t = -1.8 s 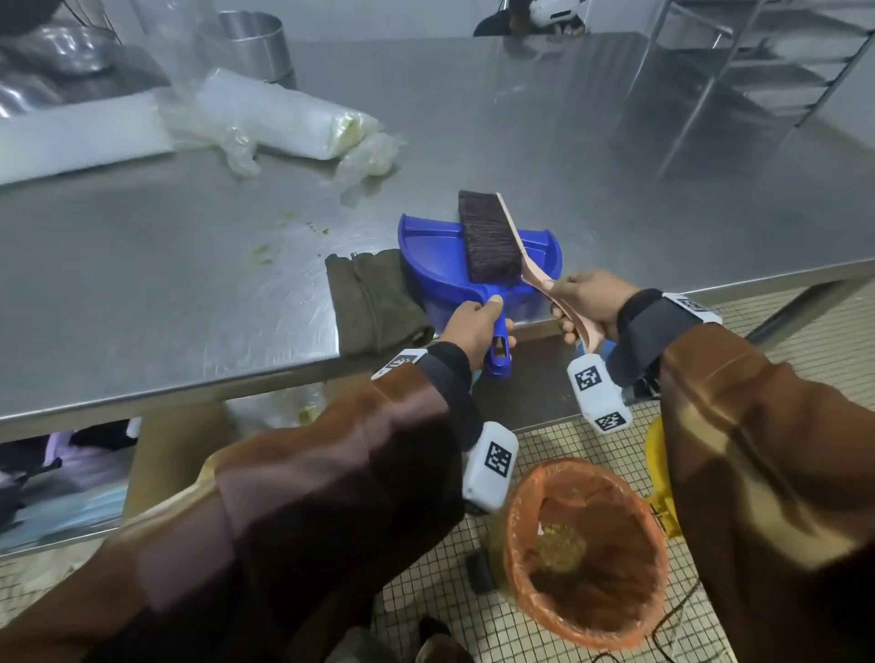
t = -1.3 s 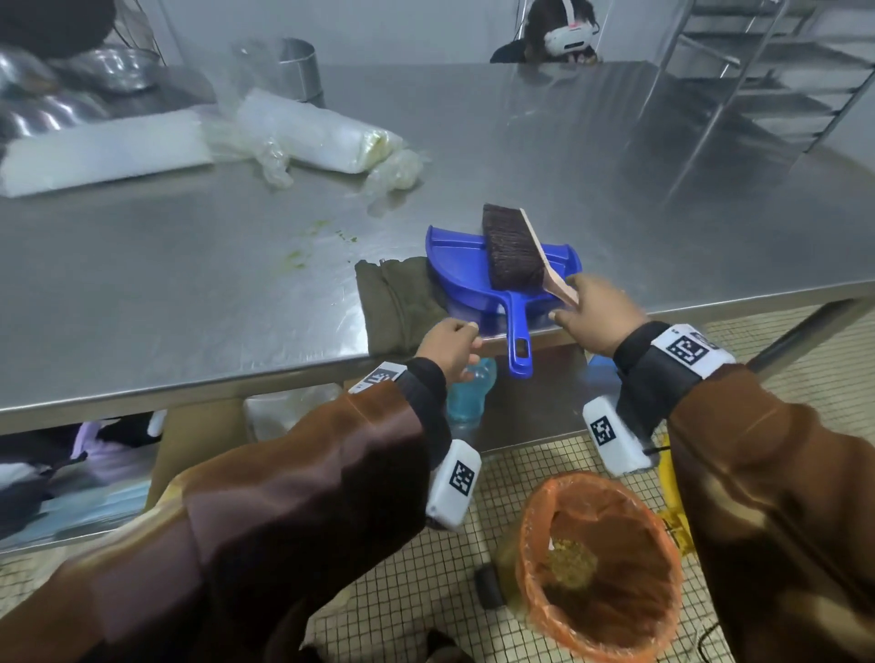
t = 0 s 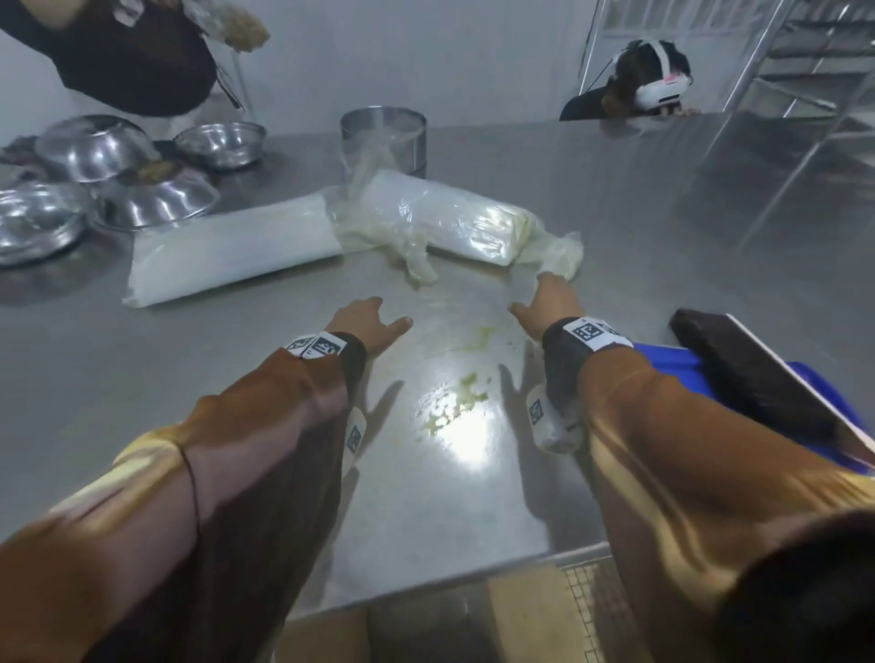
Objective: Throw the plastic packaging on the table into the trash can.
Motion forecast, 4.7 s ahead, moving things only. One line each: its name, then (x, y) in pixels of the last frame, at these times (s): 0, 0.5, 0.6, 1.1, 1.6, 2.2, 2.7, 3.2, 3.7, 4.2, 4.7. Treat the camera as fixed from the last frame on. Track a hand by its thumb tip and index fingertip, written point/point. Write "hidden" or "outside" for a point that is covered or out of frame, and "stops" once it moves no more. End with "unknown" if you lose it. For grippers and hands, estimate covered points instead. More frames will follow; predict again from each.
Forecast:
crumpled clear plastic packaging: (554, 256) (554, 256) (554, 256) (542, 255) (512, 288) (496, 454) outside outside outside outside outside
left hand: (409, 318)/(379, 298) (433, 230)/(405, 209) (438, 232)/(414, 212) (422, 250)/(412, 240) (434, 283)/(423, 256) (460, 475)/(460, 416) outside outside outside outside outside
right hand: (511, 302)/(542, 280) (528, 255)/(568, 231) (528, 260)/(561, 233) (530, 268)/(553, 243) (525, 294)/(552, 263) (534, 518)/(566, 440) outside outside outside outside outside

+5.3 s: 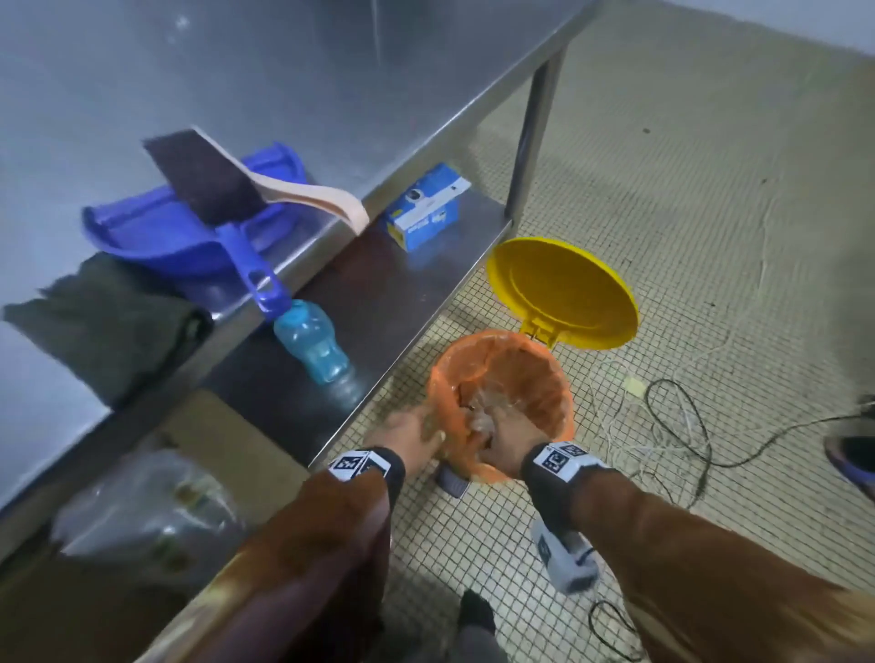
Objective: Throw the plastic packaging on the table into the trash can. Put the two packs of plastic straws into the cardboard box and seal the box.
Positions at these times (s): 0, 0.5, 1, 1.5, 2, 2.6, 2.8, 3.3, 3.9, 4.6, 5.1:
left hand: (444, 430)/(437, 398) (200, 526)/(198, 476) outside outside outside outside outside outside unknown
right hand: (476, 446)/(487, 399) (276, 531)/(290, 451) outside outside outside outside outside unknown

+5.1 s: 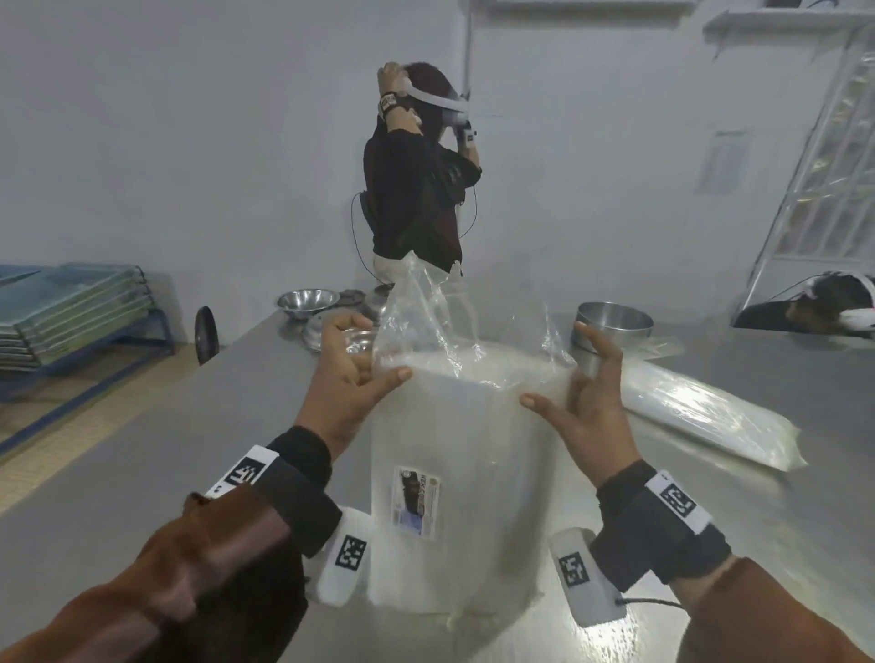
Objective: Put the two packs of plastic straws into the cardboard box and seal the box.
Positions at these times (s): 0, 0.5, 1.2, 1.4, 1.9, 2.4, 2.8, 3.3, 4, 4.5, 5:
straw pack with white and blue label: (462, 478) (460, 488) (462, 476) (460, 474) (458, 468) (503, 514) outside outside outside outside outside
left hand: (408, 373)/(381, 329) (408, 419)/(423, 362) (416, 416)/(403, 383) (420, 445)/(405, 400) (430, 458)/(409, 420) (469, 495)/(446, 452) (614, 642)/(568, 583) outside outside outside outside
right hand: (525, 402)/(569, 336) (532, 429)/(513, 379) (510, 423)/(518, 397) (507, 435)/(522, 397) (496, 472)/(520, 435) (540, 506)/(559, 469) (685, 633)/(692, 581) outside outside outside outside

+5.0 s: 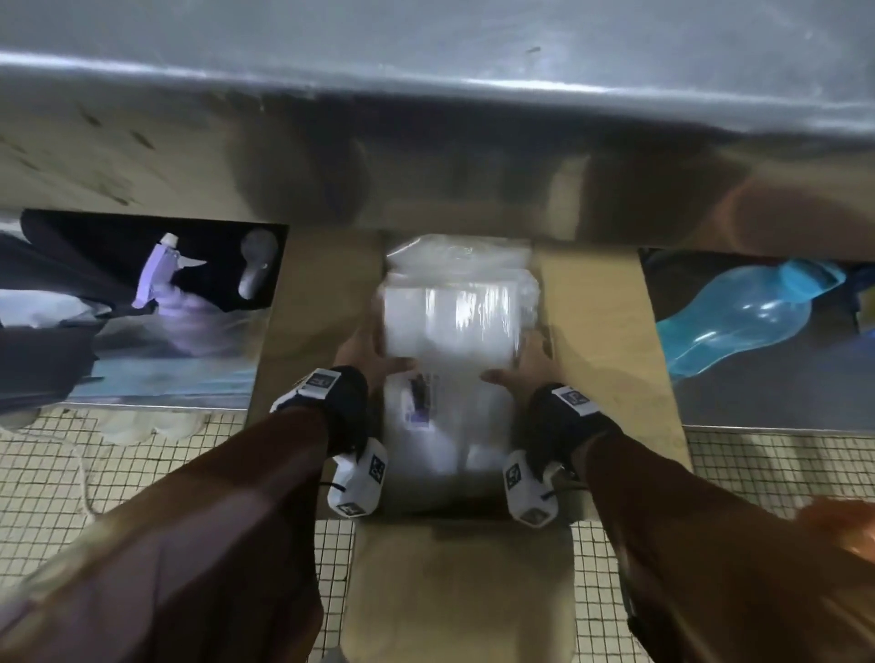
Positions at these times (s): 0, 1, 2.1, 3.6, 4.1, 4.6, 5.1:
straw pack with white and blue label: (448, 383) (461, 410) stops
left hand: (416, 361)/(390, 329) (322, 479)/(327, 320) outside outside unknown
right hand: (484, 376)/(518, 332) (526, 601)/(532, 371) outside outside unknown

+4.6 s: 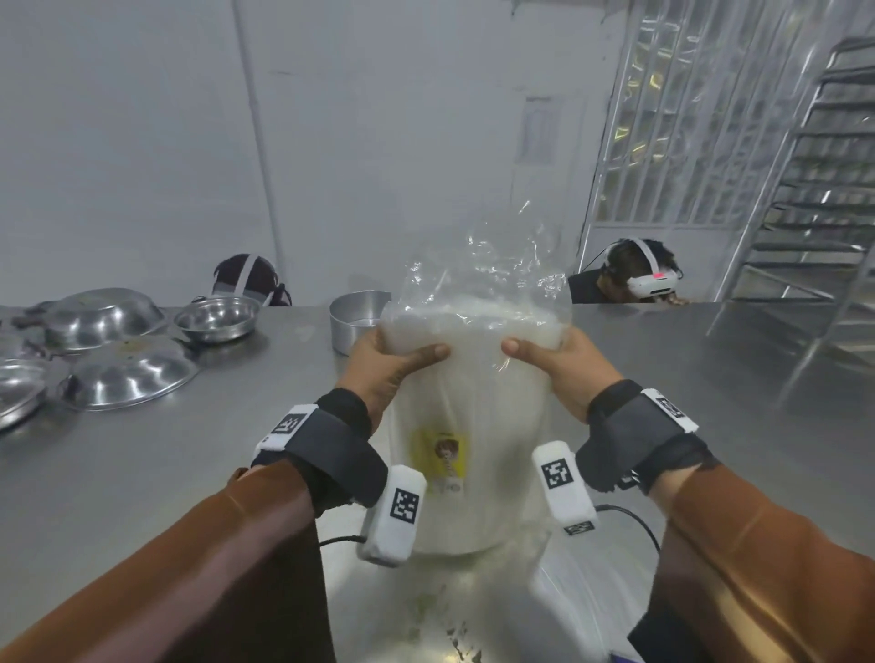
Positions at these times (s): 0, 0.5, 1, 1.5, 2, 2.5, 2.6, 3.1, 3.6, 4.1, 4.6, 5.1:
straw pack with yellow label: (472, 424) (464, 450) (473, 463) (468, 460) (460, 449) (410, 473) (381, 502) outside hidden outside outside outside
left hand: (449, 352)/(429, 320) (455, 366)/(428, 322) (441, 404)/(443, 311) (432, 389)/(421, 373) (429, 477)/(415, 414) (363, 464)/(347, 412) (332, 500)/(309, 435) outside unknown
right hand: (492, 345)/(496, 324) (486, 368)/(508, 328) (525, 409)/(516, 319) (510, 372)/(539, 388) (485, 462)/(508, 391) (436, 456)/(470, 386) (417, 479)/(455, 399) outside unknown

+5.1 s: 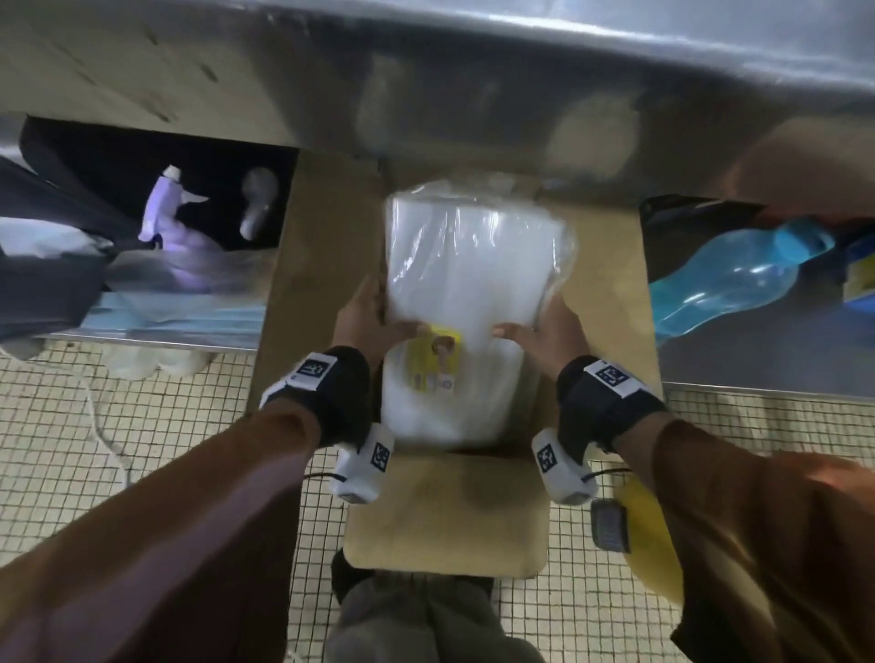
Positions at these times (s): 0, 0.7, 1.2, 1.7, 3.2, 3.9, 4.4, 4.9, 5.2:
straw pack with yellow label: (465, 317) (451, 341) (451, 341) (451, 341) (451, 341) hidden hidden hidden hidden
cardboard box: (458, 383) (458, 383) (451, 380) (458, 378) (456, 305) (464, 273) stops
left hand: (426, 330)/(396, 300) (422, 399)/(399, 342) (378, 586)/(427, 458) (388, 588)/(418, 495) (390, 387)/(378, 326) (400, 300)/(395, 245) (424, 316)/(432, 254) (357, 164)/(368, 91) outside
right hand: (495, 329)/(524, 290) (489, 397)/(500, 331) (488, 602)/(476, 456) (510, 595)/(468, 489) (510, 374)/(532, 343) (508, 310)/(520, 263) (481, 331)/(485, 278) (515, 268)/(512, 223) outside

